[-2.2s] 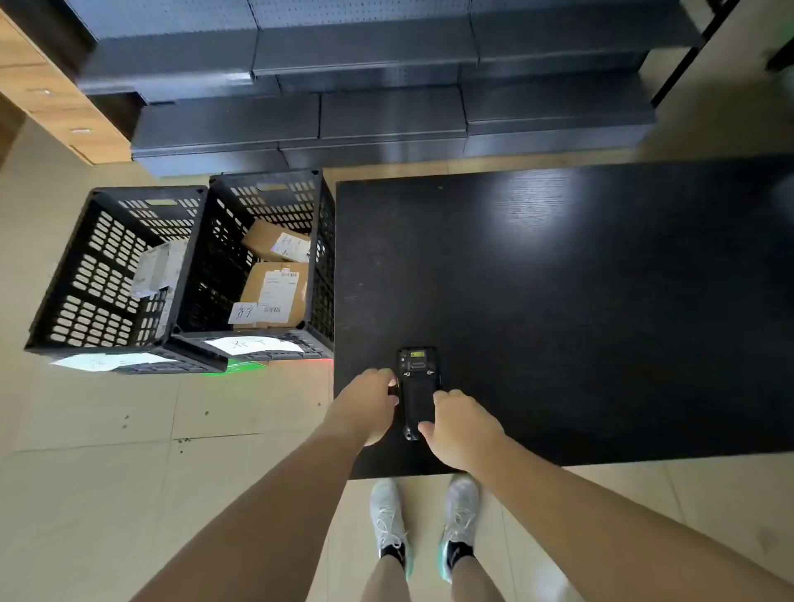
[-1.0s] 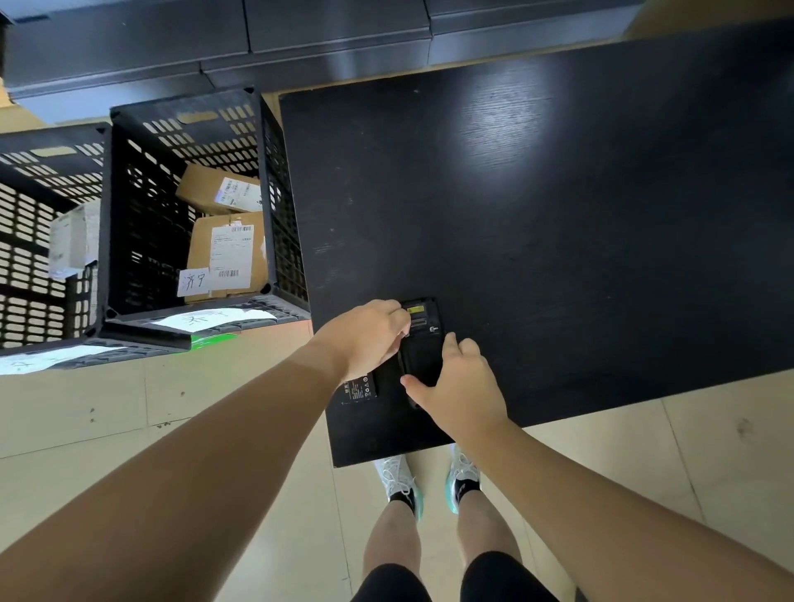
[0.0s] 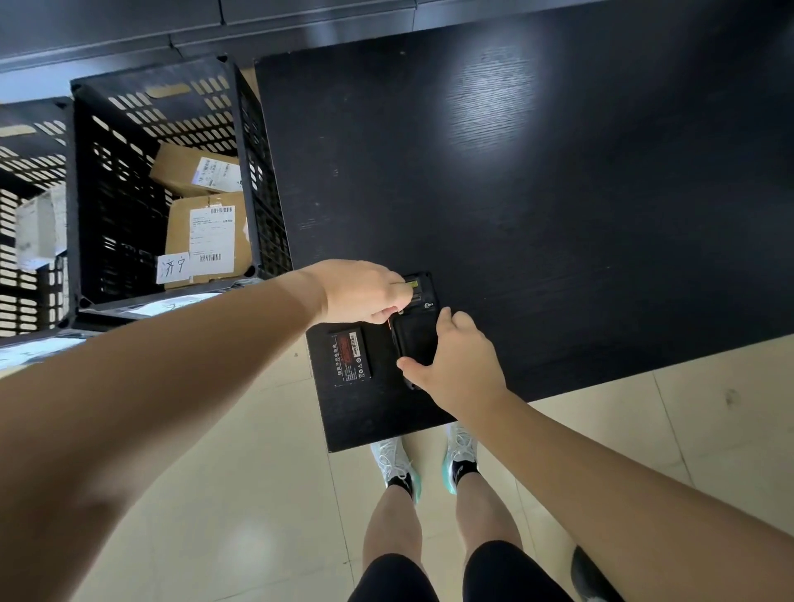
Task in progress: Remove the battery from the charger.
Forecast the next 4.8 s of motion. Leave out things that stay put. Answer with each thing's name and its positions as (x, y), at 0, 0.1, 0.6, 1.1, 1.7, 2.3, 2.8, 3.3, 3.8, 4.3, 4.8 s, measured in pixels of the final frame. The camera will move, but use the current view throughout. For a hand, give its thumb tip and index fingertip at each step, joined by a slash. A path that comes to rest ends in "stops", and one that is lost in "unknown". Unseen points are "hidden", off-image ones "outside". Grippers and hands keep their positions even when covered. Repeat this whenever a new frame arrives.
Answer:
black battery cover: (417, 334) (417, 334) (417, 334) (417, 334) (417, 334) (417, 334) (417, 334) (417, 334) (417, 334) (418, 340) (485, 310)
left hand: (389, 301)/(388, 304) (383, 299)/(386, 303) (395, 304)/(394, 291) (454, 343)/(380, 314) (452, 341)/(378, 316) (452, 343)/(377, 317) (452, 340)/(376, 317) (455, 367)/(388, 326) (453, 363)/(389, 327) (433, 358)/(398, 327) (482, 331)/(451, 297)
right hand: (400, 352)/(449, 295) (399, 352)/(448, 295) (411, 347)/(452, 296) (440, 308)/(435, 308) (438, 302)/(435, 302) (435, 295)/(427, 298) (437, 293)/(425, 298) (424, 312)/(409, 301) (417, 308)/(412, 305) (442, 340)/(441, 318) (513, 305)/(509, 289)

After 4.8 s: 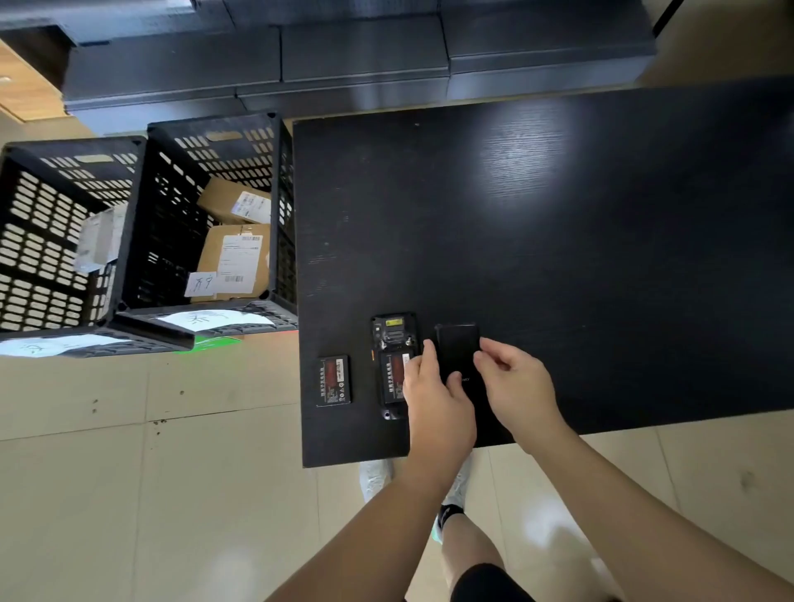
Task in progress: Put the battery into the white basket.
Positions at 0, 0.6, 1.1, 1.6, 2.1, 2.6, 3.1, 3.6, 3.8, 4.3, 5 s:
black battery cover: (458, 353) (478, 364) stops
black battery with red label: (396, 376) (396, 376) (396, 376) (396, 376) (396, 376) (396, 376) (396, 376) (398, 373) (399, 373) (473, 308) outside
left hand: (450, 372)/(427, 337) (483, 392)/(454, 355) (388, 382)/(376, 355) (386, 392)/(378, 378) (386, 416)/(372, 388) (388, 406)/(374, 382) (387, 399)/(386, 392) (386, 390)/(385, 384) (388, 387)/(385, 378) (453, 322)/(456, 308) outside
right hand: (481, 351)/(481, 336) (501, 368)/(504, 350) (417, 387)/(424, 355) (412, 397)/(419, 366) (412, 398)/(421, 372) (419, 402)/(423, 374) (415, 395)/(417, 380) (413, 382)/(416, 377) (414, 383)/(417, 375) (488, 329)/(494, 317) outside

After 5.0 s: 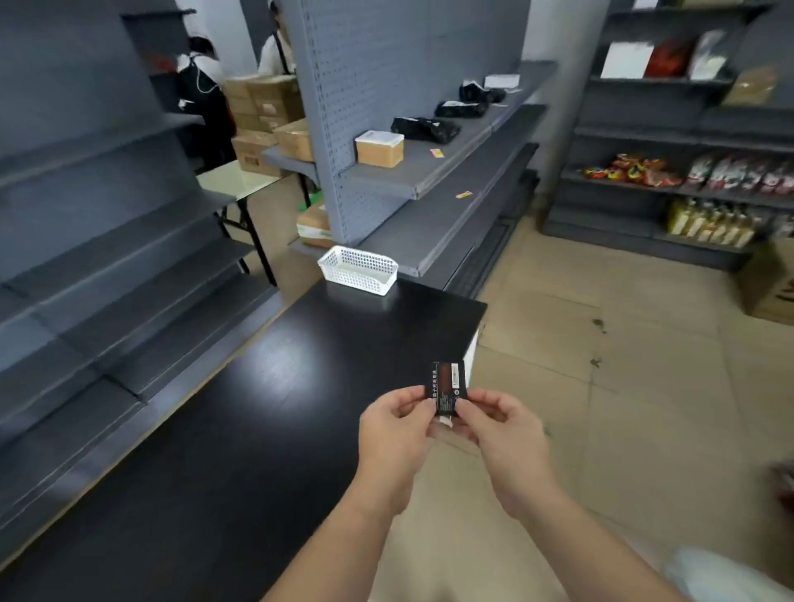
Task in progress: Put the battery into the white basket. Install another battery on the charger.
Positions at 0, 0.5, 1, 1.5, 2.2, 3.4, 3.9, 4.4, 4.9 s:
black battery with red label: (448, 387) (534, 310) (559, 242) (550, 204) (424, 223) (380, 270) (384, 254) hidden hidden
left hand: (433, 407)/(434, 394) (521, 323)/(520, 314) (548, 250)/(551, 244) (542, 213)/(541, 208) (428, 229)/(424, 227) (386, 275)/(389, 271) (376, 253)/(373, 258) (338, 308)/(328, 321) (462, 600)/outside
right hand: (459, 406)/(464, 397) (545, 328)/(548, 324) (565, 256)/(569, 255) (556, 214)/(558, 213) (435, 225)/(431, 223) (389, 271)/(389, 270) (382, 251)/(380, 254) (335, 282)/(322, 288) (393, 515)/(387, 546)

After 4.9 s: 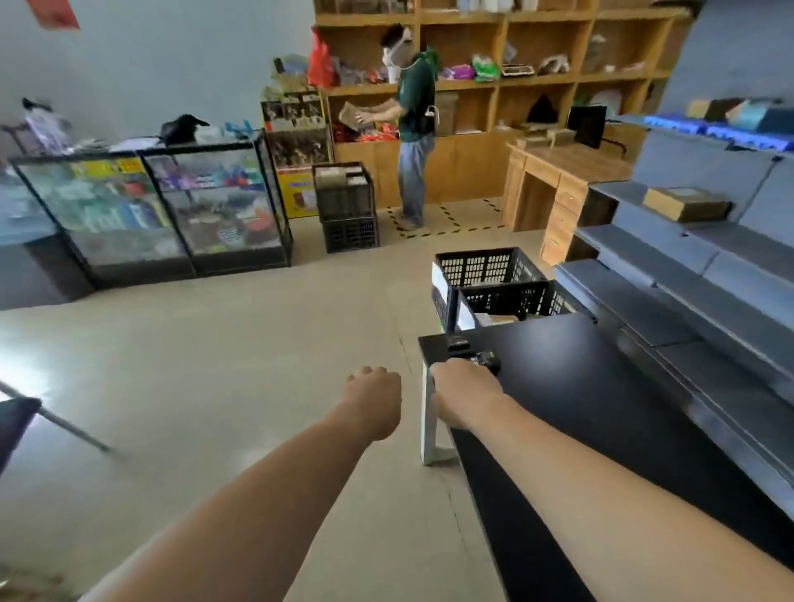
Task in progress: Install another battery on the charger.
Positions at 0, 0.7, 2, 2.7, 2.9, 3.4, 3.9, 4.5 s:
black battery with red label: (458, 344) (458, 344) (458, 344) (458, 341) (461, 341) (466, 358) stops
left hand: (389, 395)/(387, 385) (328, 292)/(329, 292) (462, 314)/(462, 320) (451, 330)/(456, 336) (457, 330)/(459, 333) (459, 351)/(462, 352) stops
right hand: (449, 393)/(440, 387) (371, 285)/(364, 286) (471, 325)/(475, 327) (454, 339)/(454, 341) (459, 336)/(465, 345) (462, 357)/(467, 361) (461, 361)/(466, 367) (466, 362)/(471, 368)

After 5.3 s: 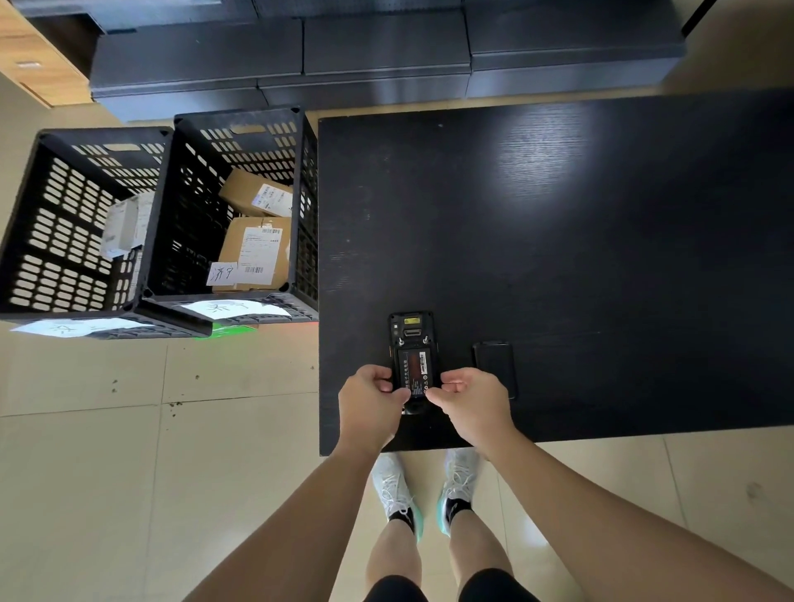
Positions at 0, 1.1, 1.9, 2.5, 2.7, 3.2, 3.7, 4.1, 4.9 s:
black battery cover: (495, 369) (500, 368) (426, 370) (413, 373) stops
left hand: (404, 390)/(390, 373) (487, 396)/(476, 366) (411, 384)/(400, 365) (398, 387)/(391, 363) (397, 387)/(394, 363) (399, 391)/(396, 367) (398, 386)/(392, 364) (403, 347)/(386, 340) (390, 341)/(393, 343)
right hand: (429, 392)/(439, 379) (512, 382)/(516, 363) (438, 381)/(446, 365) (428, 379)/(436, 365) (429, 380)/(437, 366) (431, 385)/(439, 371) (431, 381)/(438, 371) (418, 347)/(435, 344) (411, 357)/(436, 343)

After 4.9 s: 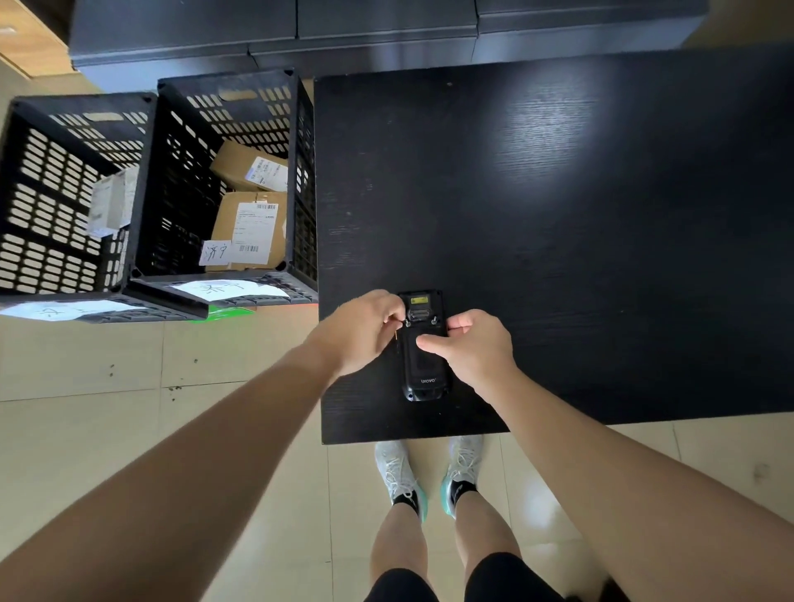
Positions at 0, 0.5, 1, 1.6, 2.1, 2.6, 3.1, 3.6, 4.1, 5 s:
left hand: (396, 321)/(399, 323) (403, 319)/(400, 322) (382, 320)/(395, 327) (398, 324)/(397, 329) (400, 330)/(391, 321) (438, 352)/(398, 334) (433, 354)/(395, 332) (431, 351)/(396, 336) (428, 351)/(394, 339) (426, 344)/(397, 334)
right hand: (419, 339)/(446, 323) (420, 337)/(445, 323) (418, 336)/(448, 322) (418, 336)/(447, 322) (419, 337)/(450, 321) (442, 317)/(441, 317) (437, 315)/(438, 319) (440, 317)/(446, 320) (438, 316)/(442, 315) (445, 321)/(447, 319)

